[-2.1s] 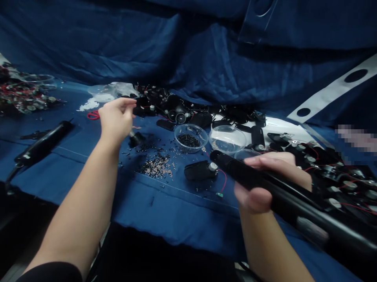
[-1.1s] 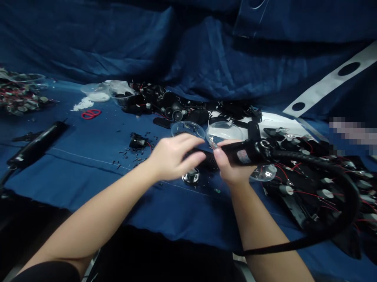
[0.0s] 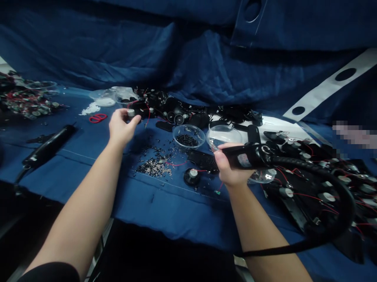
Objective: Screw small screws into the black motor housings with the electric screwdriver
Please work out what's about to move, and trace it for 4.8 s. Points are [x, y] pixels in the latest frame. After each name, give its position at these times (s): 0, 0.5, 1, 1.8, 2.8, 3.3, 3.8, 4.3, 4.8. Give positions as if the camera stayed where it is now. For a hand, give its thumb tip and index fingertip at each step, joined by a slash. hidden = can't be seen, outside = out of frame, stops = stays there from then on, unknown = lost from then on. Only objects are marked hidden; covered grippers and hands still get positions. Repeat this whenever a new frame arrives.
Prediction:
black electric screwdriver: [236, 157] [234, 159] [265, 168] [264, 164] [255, 161] stops
round black motor housing with red wires: [192, 176] [192, 176] [192, 176] [192, 176] [197, 172] stops
round black motor housing with red wires: [130, 114] [133, 128] stops
left hand: [138, 117]/[130, 112] [138, 130]/[131, 123] [158, 140]/[162, 141] [173, 153]/[175, 150] [186, 174]/[188, 171] [188, 170]/[189, 172] [192, 174]/[193, 177] [190, 175]/[191, 179] [191, 176]/[192, 179]
right hand: [215, 150]/[218, 150] [213, 152]/[217, 151] [275, 163]/[250, 154] [246, 158]/[237, 153] [237, 154]/[233, 151] stops

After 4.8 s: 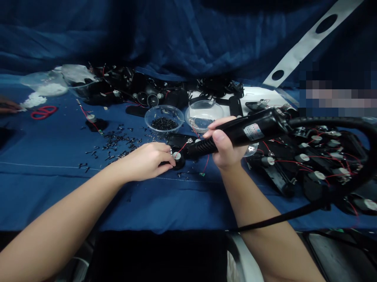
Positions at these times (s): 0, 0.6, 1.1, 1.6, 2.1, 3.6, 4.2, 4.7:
left hand: [172, 165]/[174, 167] [170, 166]/[175, 166] [172, 165]/[172, 167] [174, 162]/[171, 162] [173, 162]/[170, 161] stops
right hand: [213, 130]/[209, 129] [213, 132]/[209, 130] [213, 133]/[209, 130] [210, 133]/[208, 132] [208, 134]/[207, 132] [207, 136]/[206, 134] [208, 137]/[206, 134] [205, 139]/[204, 134]

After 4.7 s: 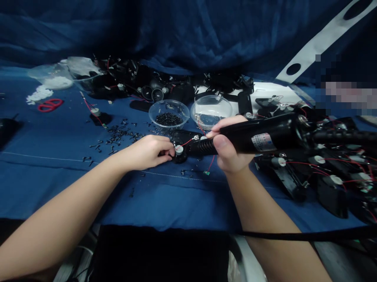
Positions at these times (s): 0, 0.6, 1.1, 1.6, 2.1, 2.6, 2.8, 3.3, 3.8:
black electric screwdriver: [247, 138] [243, 141] [255, 135] [256, 128] [231, 126] [246, 132] [247, 132] [246, 132] [253, 132]
left hand: [171, 155]/[172, 158] [136, 138]/[140, 139] [140, 151]/[146, 155] [144, 153]/[147, 158] [156, 142]/[155, 144] [154, 162]/[157, 164] [156, 169]/[161, 171] [159, 164]/[161, 169] [178, 151]/[177, 150]
right hand: [213, 136]/[212, 131] [211, 138]/[210, 132] [238, 128]/[226, 128] [244, 116]/[232, 122] [225, 107]/[221, 121] [268, 103]/[238, 116] [272, 102]/[242, 115] [273, 102]/[247, 115] [292, 108]/[259, 116]

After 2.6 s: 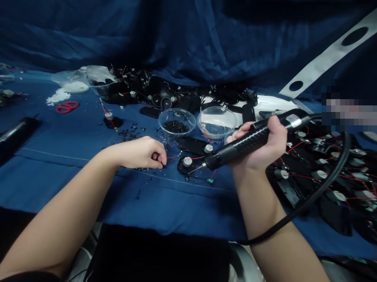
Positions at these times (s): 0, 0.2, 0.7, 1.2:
left hand: [160, 166]/[163, 168] [162, 173]/[166, 175] [165, 168]/[167, 173] [186, 157]/[184, 156]
right hand: [271, 118]/[243, 128] [275, 117]/[246, 127] [276, 117]/[251, 127] [293, 123]/[262, 129]

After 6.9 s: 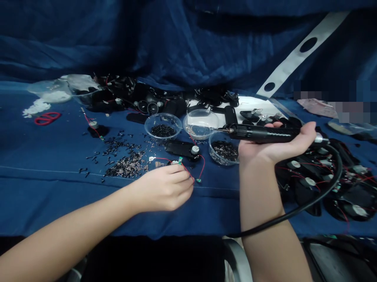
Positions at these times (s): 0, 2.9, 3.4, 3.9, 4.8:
black electric screwdriver: [268, 135] [264, 134] hidden hidden [239, 138]
round black motor housing with red wires: [176, 167] [177, 167] [182, 170] [182, 169] [183, 167]
left hand: [190, 188]/[191, 186] [172, 168]/[172, 169] [177, 172]/[179, 175] [177, 176]/[178, 178] [179, 174]/[180, 175]
right hand: [314, 123]/[285, 126] [306, 119]/[280, 123] unknown

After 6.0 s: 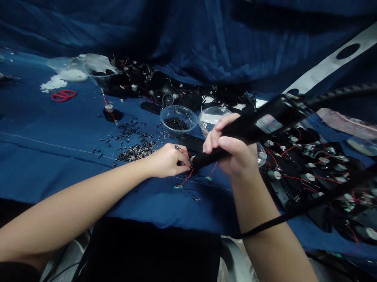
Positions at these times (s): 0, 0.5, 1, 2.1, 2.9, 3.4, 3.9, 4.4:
black electric screwdriver: [250, 132] [240, 125] hidden [262, 133] [267, 134] [277, 135] [270, 134] [278, 128]
left hand: [190, 166]/[189, 171] [187, 166]/[188, 170] [186, 165]/[187, 168] [188, 167]/[189, 168] [189, 167]/[190, 167] [191, 167]/[191, 164] [195, 163]/[194, 162] [197, 164]/[195, 164]
right hand: [217, 140]/[218, 130] [206, 142]/[206, 133] unknown

